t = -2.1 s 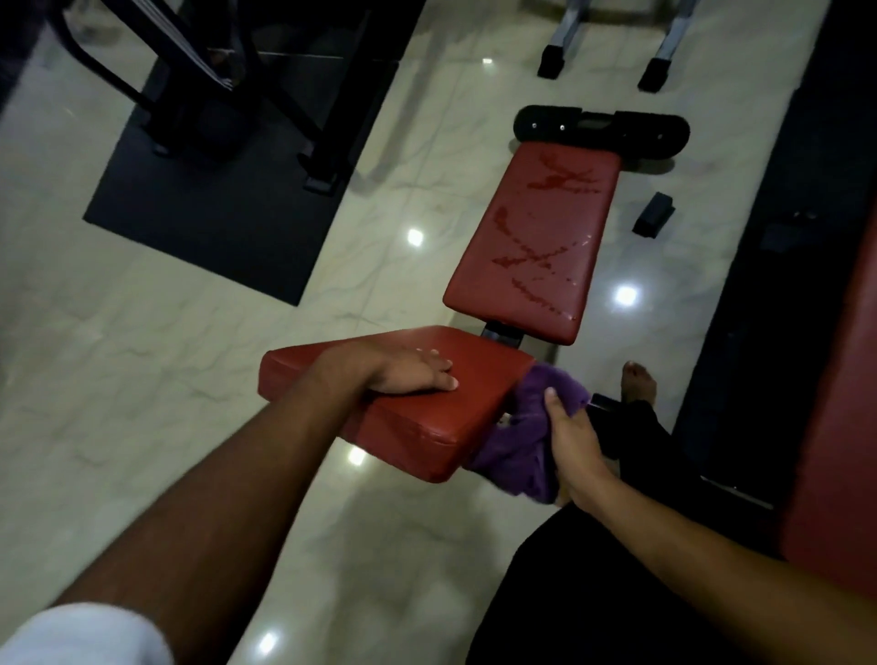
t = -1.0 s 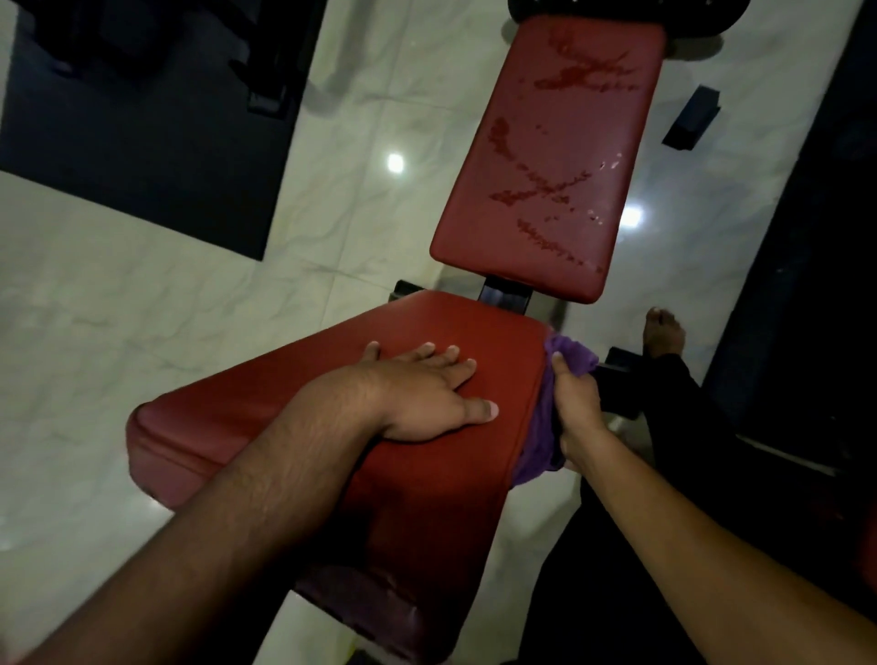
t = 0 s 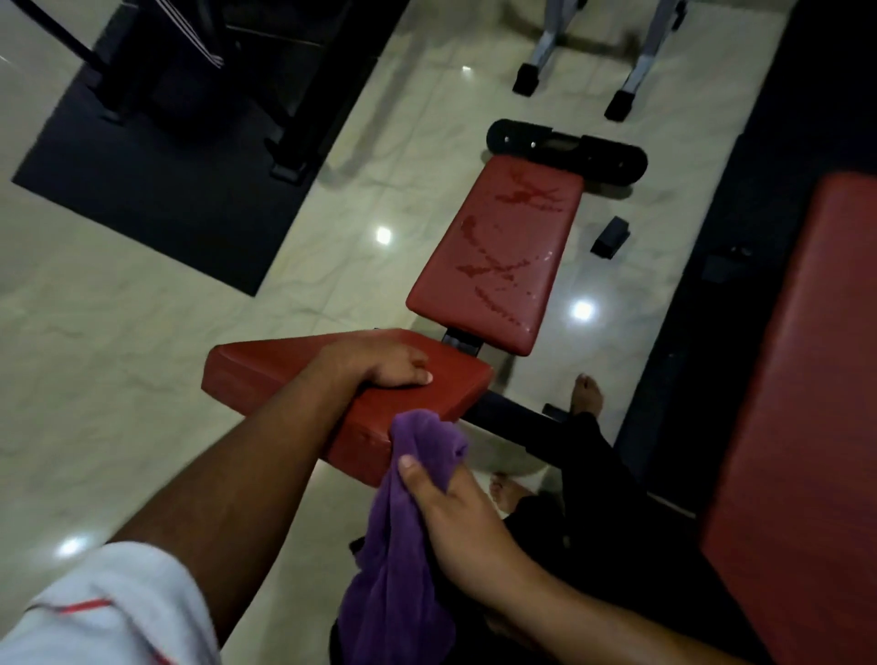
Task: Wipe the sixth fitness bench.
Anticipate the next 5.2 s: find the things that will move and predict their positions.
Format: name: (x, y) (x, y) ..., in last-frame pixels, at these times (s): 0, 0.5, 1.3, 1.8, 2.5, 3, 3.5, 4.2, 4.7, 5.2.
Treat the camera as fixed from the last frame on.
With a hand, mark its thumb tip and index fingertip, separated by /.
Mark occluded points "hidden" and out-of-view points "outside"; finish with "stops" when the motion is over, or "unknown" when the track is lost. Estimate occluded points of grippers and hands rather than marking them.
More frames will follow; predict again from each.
purple cleaning cloth: (400, 542) (551, 393) (445, 334) (491, 360) (379, 287) (222, 310) (314, 325) (328, 320) (349, 337) (343, 331)
left hand: (432, 377)/(426, 360) (377, 337)/(366, 333) (413, 361)/(405, 345) (414, 359)/(408, 348) (388, 333)/(378, 328) (283, 372)/(223, 376) (288, 373)/(221, 380) (280, 361)/(220, 360) (283, 342)/(275, 339) (285, 336)/(289, 341)
right hand: (402, 451)/(406, 436) (544, 346)/(544, 346) (432, 342)/(435, 350) (466, 351)/(468, 359) (369, 274)/(370, 278) (197, 310)/(200, 323) (266, 350)/(282, 353) (283, 337)/(296, 344) (316, 354)/(329, 362) (323, 355)/(319, 362)

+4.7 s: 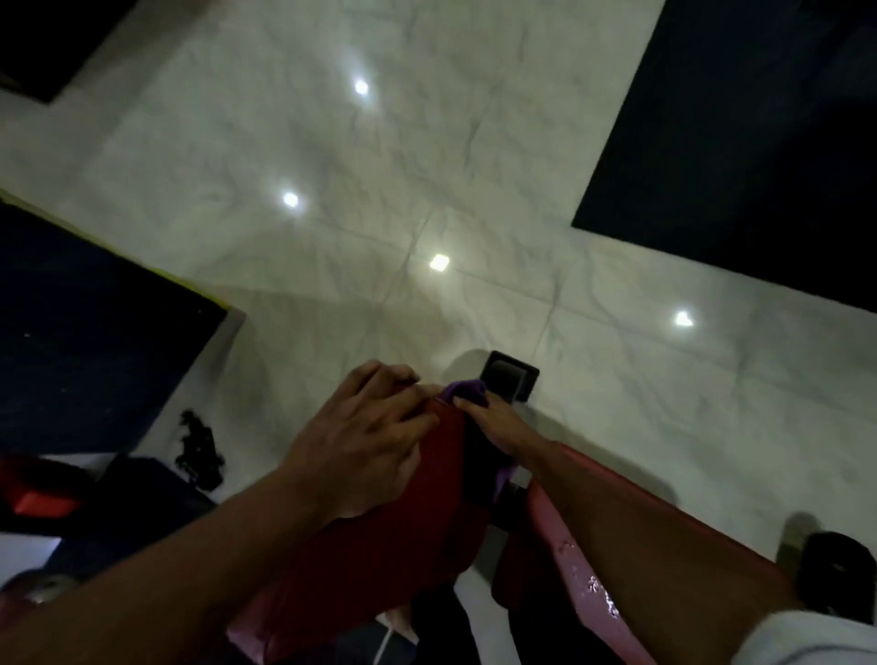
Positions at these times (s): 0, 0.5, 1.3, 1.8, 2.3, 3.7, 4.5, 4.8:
purple cleaning cloth: (477, 432) (481, 429) (518, 467) (526, 498) outside (735, 664) (759, 617) outside
left hand: (415, 446)/(426, 422) (421, 450)/(426, 436) (417, 474)/(418, 483) (412, 480)/(416, 471) (498, 641)/(507, 587) (603, 596)/(590, 555) (632, 591)/(638, 558) (632, 592)/(636, 557)
right hand: (452, 401)/(452, 404) (453, 406)/(445, 404) (492, 425)/(495, 431) (519, 443)/(514, 459) outside outside/(745, 661) (725, 599)/(745, 581) outside

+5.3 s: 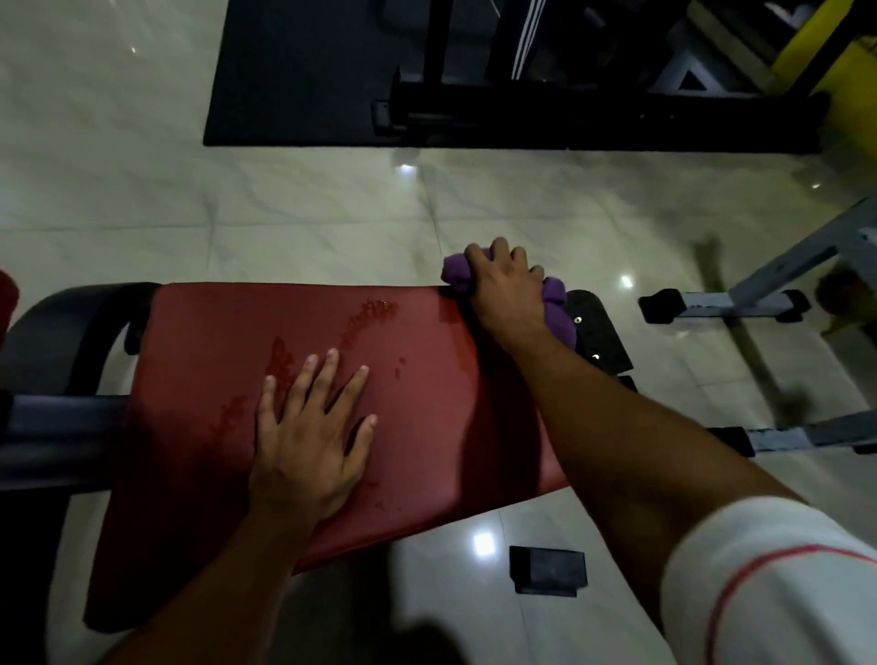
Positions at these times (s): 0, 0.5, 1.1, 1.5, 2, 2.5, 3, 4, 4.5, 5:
purple cleaning cloth: (514, 291) (487, 444) (492, 443) (419, 441) (492, 480) (360, 467) (436, 362) (366, 343) (357, 454) (234, 394)
left hand: (365, 417)/(357, 368) (363, 417)/(355, 369) (272, 469)/(254, 406) (244, 478)/(229, 421) (230, 472)/(230, 417) (234, 472)/(231, 414) (239, 468)/(233, 415) (239, 470)/(232, 412) (215, 464)/(188, 413) (178, 485)/(147, 425)
right hand: (482, 292)/(478, 265) (493, 466)/(470, 415) (452, 441)/(476, 376) (390, 427)/(397, 370) (495, 442)/(484, 388) (351, 464)/(340, 406) (432, 293)/(448, 263) (354, 299)/(346, 275) (339, 409)/(330, 359) (194, 405)/(163, 368)

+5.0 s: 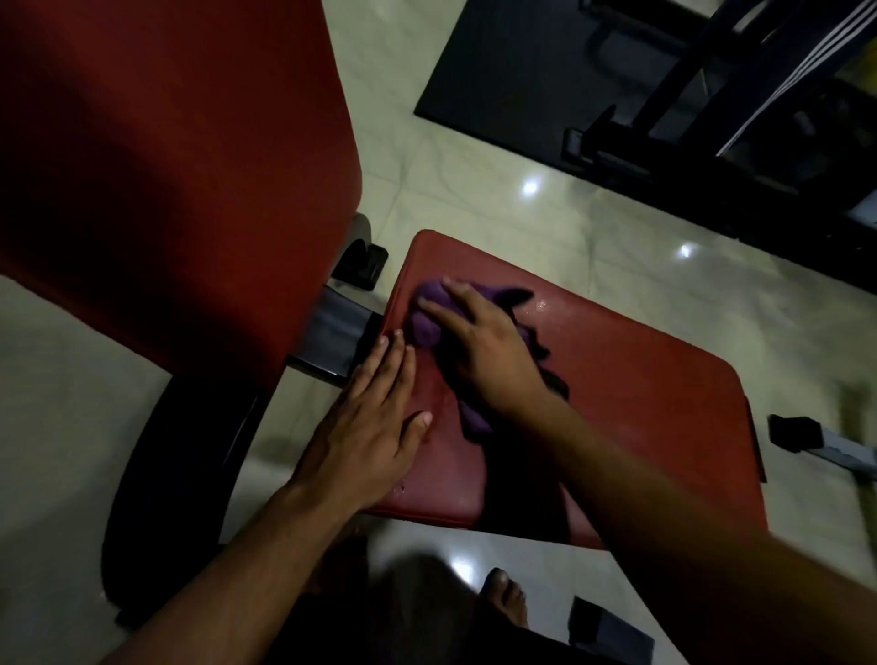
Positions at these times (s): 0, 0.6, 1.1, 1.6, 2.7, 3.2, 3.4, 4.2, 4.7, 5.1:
purple cleaning cloth: (473, 350) (477, 346) (456, 327) (436, 410) (708, 587) (747, 490) (722, 466) (621, 338) (703, 374) (630, 344)
left hand: (425, 408)/(405, 345) (421, 404)/(407, 346) (381, 353)/(400, 296) (310, 326)/(333, 221) (599, 481)/(605, 409) (604, 396)/(596, 347) (596, 394)/(594, 346) (598, 392)/(601, 347) (601, 390)/(599, 347) (616, 396)/(608, 351)
right hand: (438, 344)/(425, 302) (454, 348)/(436, 304) (429, 350)/(413, 310) (412, 403)/(386, 362) (738, 529)/(705, 468) (785, 456)/(796, 425) (754, 421)/(763, 405) (609, 303)/(606, 304) (688, 331)/(689, 338) (614, 295)/(622, 302)

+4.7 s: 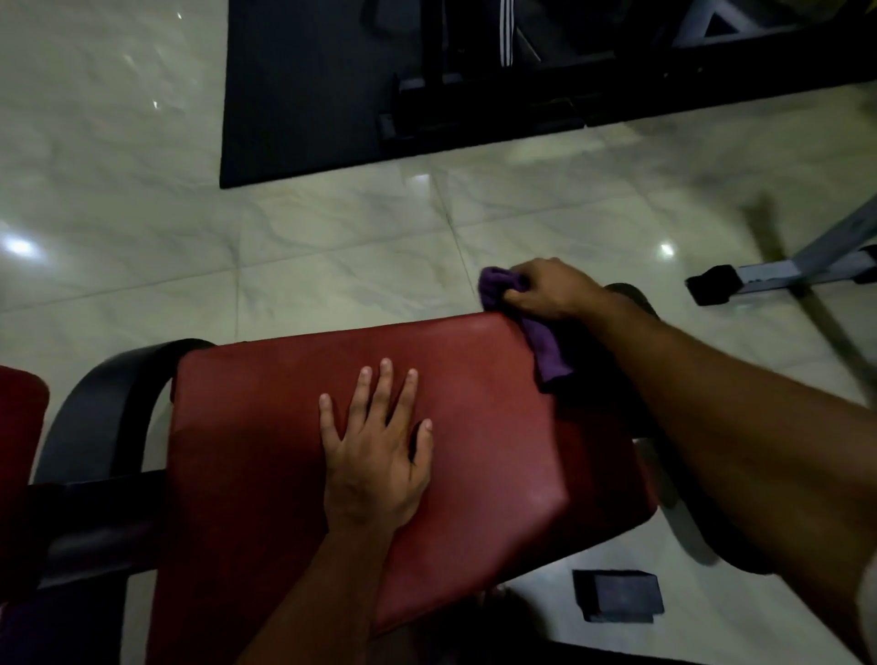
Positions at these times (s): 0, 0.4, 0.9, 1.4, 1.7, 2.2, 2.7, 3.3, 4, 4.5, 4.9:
purple cleaning cloth: (534, 329) (446, 343) (436, 336) (248, 368) (415, 345) (324, 350) (247, 374) (261, 422) (204, 393) (177, 637) (195, 471)
left hand: (420, 420)/(405, 373) (432, 421)/(414, 373) (308, 467)/(277, 408) (300, 472)/(278, 429) (299, 470)/(273, 411) (302, 471)/(275, 413) (299, 468)/(282, 418) outside outside outside outside
right hand: (496, 297)/(506, 300) (399, 309)/(419, 306) (395, 306)/(406, 306) (202, 345)/(209, 338) (377, 320)/(384, 309) (260, 329)/(268, 331) (215, 356)/(190, 337) (219, 455)/(192, 427) (157, 441)/(171, 415) outside (161, 511)/(151, 488)

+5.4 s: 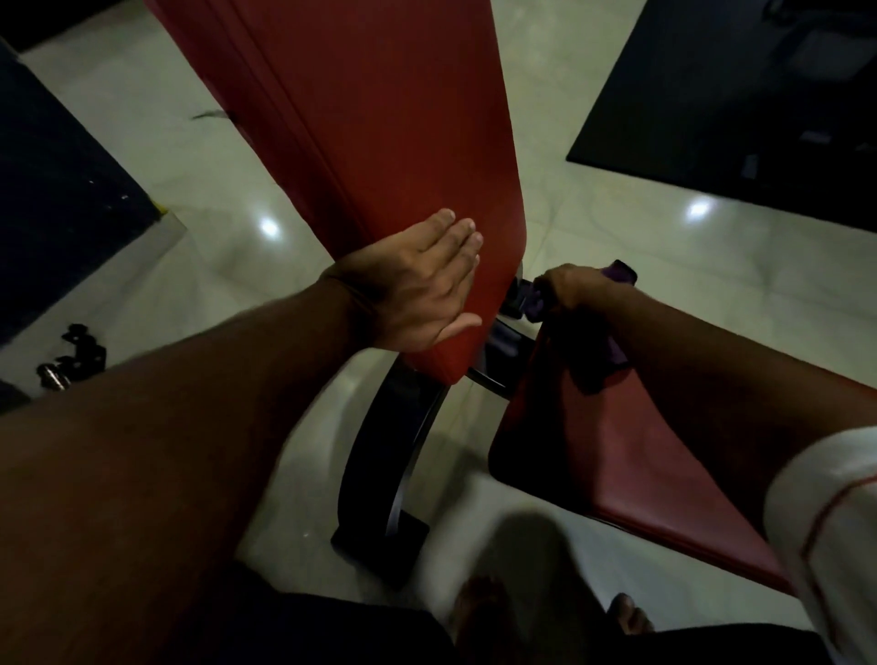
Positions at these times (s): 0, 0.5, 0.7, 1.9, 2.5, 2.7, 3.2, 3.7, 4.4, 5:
purple cleaning cloth: (586, 322) (563, 436) (583, 465) (741, 556) (825, 606) (778, 581) (722, 627) (647, 559) (589, 540) (426, 524)
left hand: (480, 312)/(470, 242) (479, 300)/(467, 239) (469, 282)/(465, 238) (655, 456)/(649, 403) (641, 461)/(642, 403) (628, 459)/(633, 399) (568, 439)/(572, 390) (557, 435)/(566, 390) (483, 341)/(524, 273) (474, 322)/(491, 244)
right hand: (546, 325)/(543, 304) (517, 481)/(482, 447) (565, 512)/(516, 489) (798, 558)/(830, 605) outside/(864, 602) (835, 583)/(795, 572) (778, 604)/(758, 608) (690, 542)/(671, 539) (636, 529)/(634, 534) (443, 500)/(476, 479)

